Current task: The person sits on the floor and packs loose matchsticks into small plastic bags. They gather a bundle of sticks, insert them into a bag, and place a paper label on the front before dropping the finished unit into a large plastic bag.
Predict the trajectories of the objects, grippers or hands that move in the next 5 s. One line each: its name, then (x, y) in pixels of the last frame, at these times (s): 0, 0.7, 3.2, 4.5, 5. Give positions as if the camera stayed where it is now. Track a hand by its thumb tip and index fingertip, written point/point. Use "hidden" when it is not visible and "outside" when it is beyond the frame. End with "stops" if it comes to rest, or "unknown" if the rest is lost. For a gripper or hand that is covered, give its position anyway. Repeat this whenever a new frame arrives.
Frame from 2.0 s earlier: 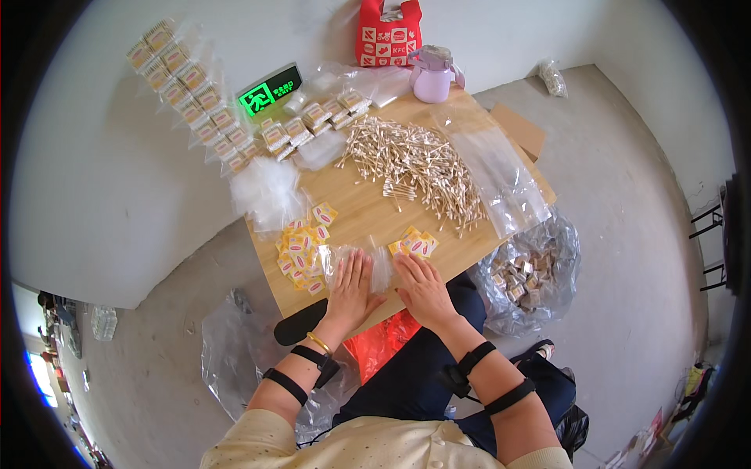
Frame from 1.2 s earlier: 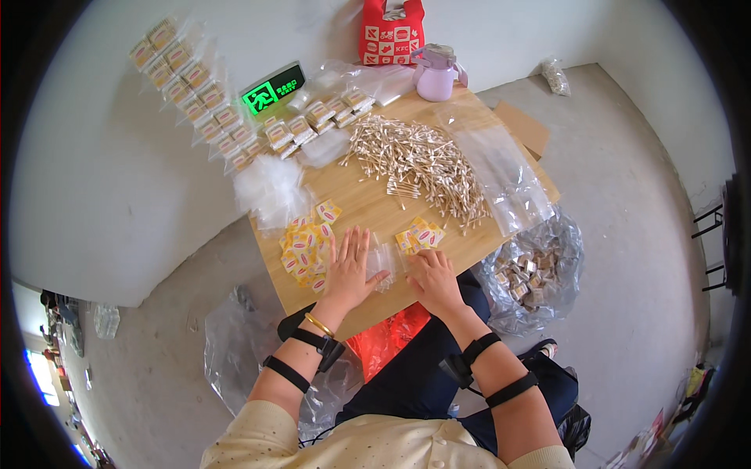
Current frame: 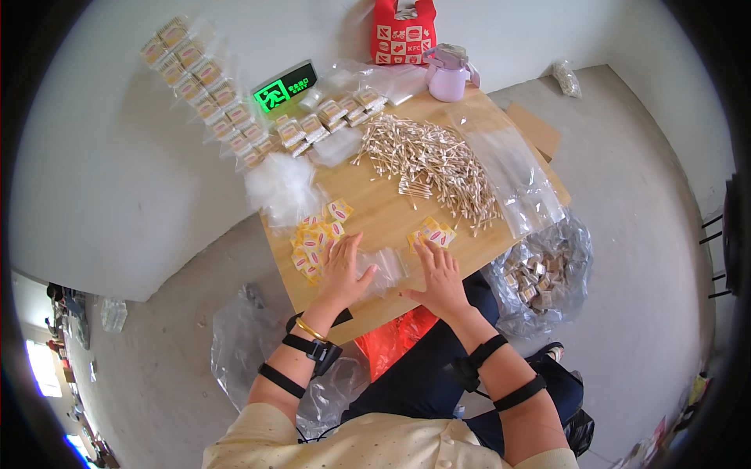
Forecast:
left hand: (372, 266)/(360, 234) (575, 267)/(578, 254) (554, 461)/(537, 461) unknown
right hand: (408, 291)/(420, 244) (557, 310)/(552, 312) (717, 269)/(712, 254) outside outside

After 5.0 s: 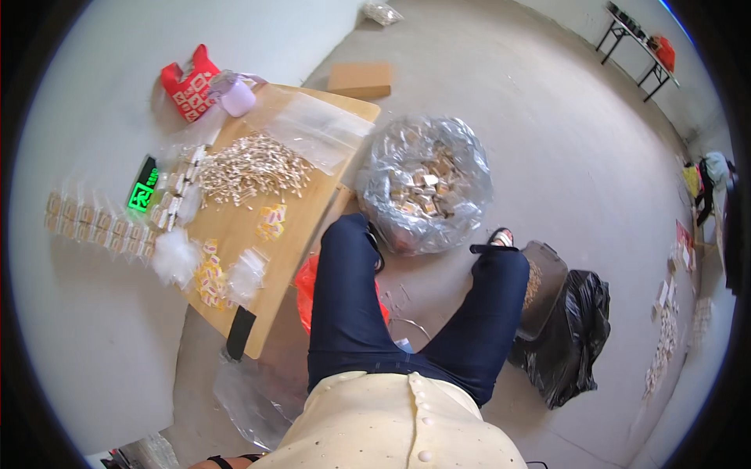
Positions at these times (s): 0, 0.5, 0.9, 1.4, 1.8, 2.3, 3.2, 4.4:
small clear zip bag: hidden hidden hidden (507, 438) (497, 425) (512, 424) hidden (455, 249)
bundle of white-tipped wooden sticks: hidden hidden hidden (507, 438) (497, 426) (511, 425) hidden (455, 254)
right hand: (477, 443)/(480, 445) outside outside (498, 432)/(495, 432) (498, 412)/(494, 410) (514, 413)/(509, 405) unknown

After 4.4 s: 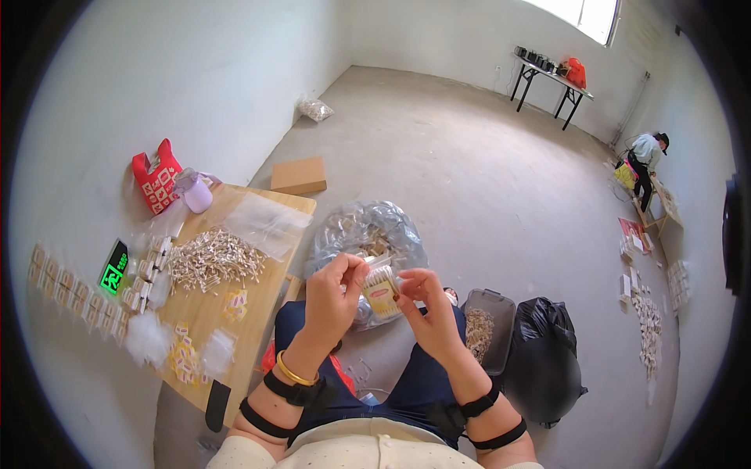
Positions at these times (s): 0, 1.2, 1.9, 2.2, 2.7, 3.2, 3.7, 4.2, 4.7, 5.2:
small clear zip bag: (379, 290) (389, 281) (366, 288) (373, 291) (414, 284) (392, 284) (389, 279) (381, 285) (369, 280) (368, 291)
bundle of white-tipped wooden sticks: (380, 293) (391, 280) (363, 290) (371, 291) (414, 284) (395, 284) (391, 278) (382, 284) (373, 280) (372, 291)
yellow paper label: (380, 297) hidden (360, 292) (372, 296) (383, 293) (396, 289) (393, 282) (382, 288) (376, 282) (374, 293)
left hand: (369, 268)/(365, 272) (380, 299)/(378, 298) (350, 274)/(356, 276) (380, 285)/(364, 284) (422, 325)/(394, 269) (374, 265)/(367, 281) (364, 260)/(363, 280) (363, 265)/(348, 284) (330, 268)/(334, 287) (352, 274)/(346, 295)
right hand: (408, 292)/(408, 275) (387, 306)/(398, 305) (403, 287)/(404, 283) (409, 267)/(394, 277) (448, 252)/(417, 263) (434, 262)/(412, 268) (427, 257)/(409, 271) (413, 259)/(394, 273) (415, 260)/(394, 274) (403, 267)/(385, 277)

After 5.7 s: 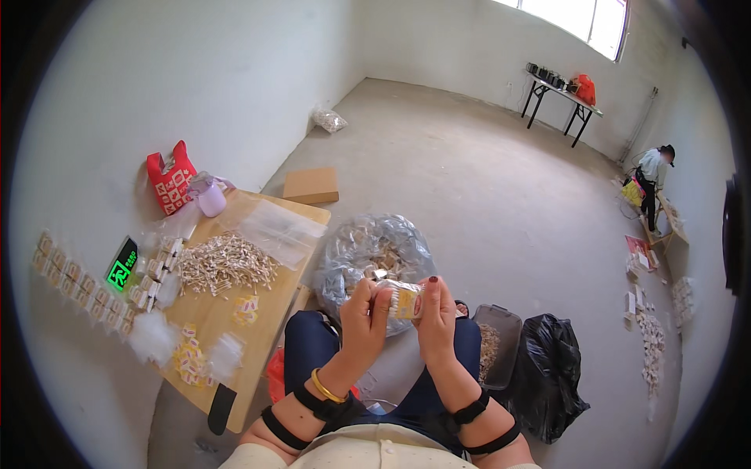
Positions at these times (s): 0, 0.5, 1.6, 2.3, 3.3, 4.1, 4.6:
small clear zip bag: (399, 300) (403, 308) (429, 306) (409, 305) (274, 334) (228, 356) (229, 353)
bundle of white-tipped wooden sticks: (402, 300) (413, 307) (458, 309) (507, 355) hidden hidden hidden
yellow paper label: (405, 304) (415, 309) (427, 306) (409, 306) (323, 304) hidden hidden
left hand: (387, 288)/(378, 306) (382, 291)/(370, 315) (422, 300)/(411, 306) (404, 300)/(393, 304) (270, 333)/(260, 339) (213, 363)/(225, 372) (230, 359)/(207, 354)
right hand: (435, 279)/(420, 297) (440, 284)/(419, 296) (486, 294)/(469, 303) (512, 342)/(510, 345) (330, 306)/(332, 307) (245, 357)/(249, 357) (282, 324)/(281, 328)

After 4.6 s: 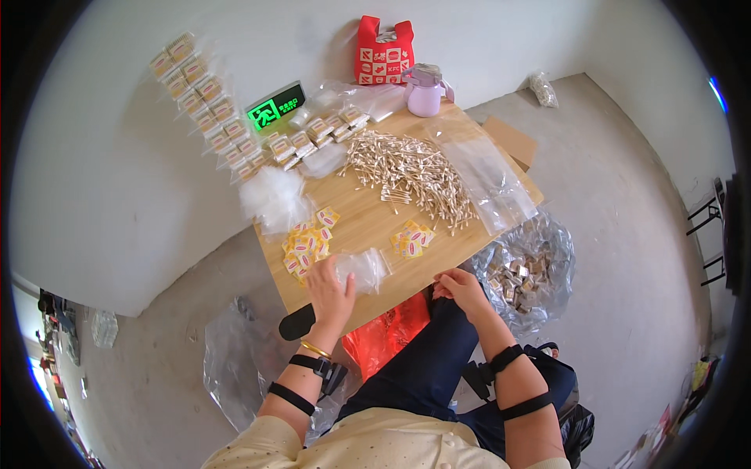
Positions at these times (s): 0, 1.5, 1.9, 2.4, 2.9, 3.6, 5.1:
small clear zip bag: hidden hidden hidden (497, 305) (544, 271) (574, 335) (584, 358)
bundle of white-tipped wooden sticks: hidden hidden hidden (497, 305) (544, 271) (574, 335) (584, 358)
yellow paper label: hidden hidden hidden hidden (545, 276) hidden (583, 361)
left hand: (357, 278)/(335, 257) (549, 271)/(548, 250) (531, 276)/(530, 273) (528, 263)/(525, 262) (543, 276)/(539, 273) (569, 343)/(570, 332) (594, 333)/(588, 338)
right hand: (439, 277)/(432, 279) (555, 282)/(549, 281) (519, 302)/(518, 300) (493, 309)/(491, 306) (548, 297)/(545, 288) (576, 346)/(581, 348) (611, 357)/(600, 352)

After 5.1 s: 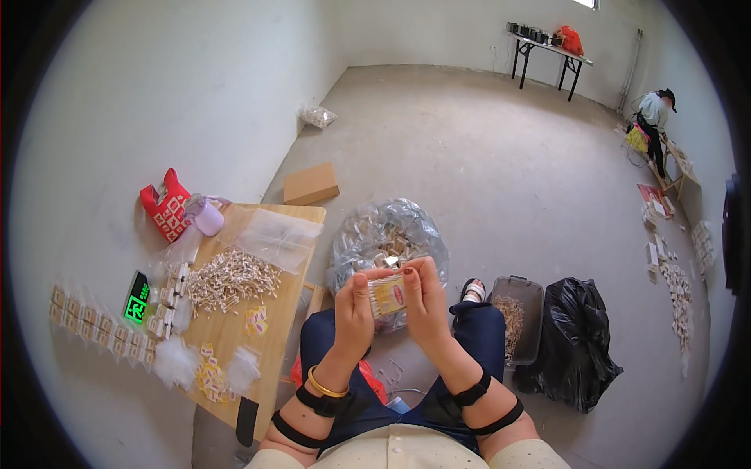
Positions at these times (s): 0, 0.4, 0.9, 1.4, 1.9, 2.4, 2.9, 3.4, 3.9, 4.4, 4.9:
small clear zip bag: (386, 294) (392, 293) (391, 292) (367, 293) (287, 321) (252, 326) (229, 352) (245, 367) hidden hidden hidden
bundle of white-tipped wooden sticks: (387, 294) (393, 293) (394, 292) (387, 289) (387, 279) (396, 287) (397, 286) (403, 288) (529, 281) (555, 306) hidden
yellow paper label: (390, 297) (396, 294) (394, 294) (373, 293) (285, 320) (253, 326) hidden hidden hidden hidden hidden
left hand: (361, 275)/(384, 277) (364, 273)/(355, 246) (367, 271)/(350, 248) (357, 287)/(351, 280) (271, 318)/(268, 322) (241, 322)/(242, 324) (217, 353)/(220, 352) (271, 372)/(242, 359) (267, 375)/(242, 359) (239, 367)/(218, 352) (274, 311)/(258, 290)
right hand: (410, 270)/(407, 273) (420, 265)/(408, 280) (419, 263)/(406, 276) (408, 262)/(397, 278) (404, 257)/(396, 268) (408, 262)/(402, 276) (405, 264)/(400, 276) (410, 267)/(405, 277) (544, 269)/(535, 277) (572, 298)/(563, 303) (537, 308)/(531, 312)

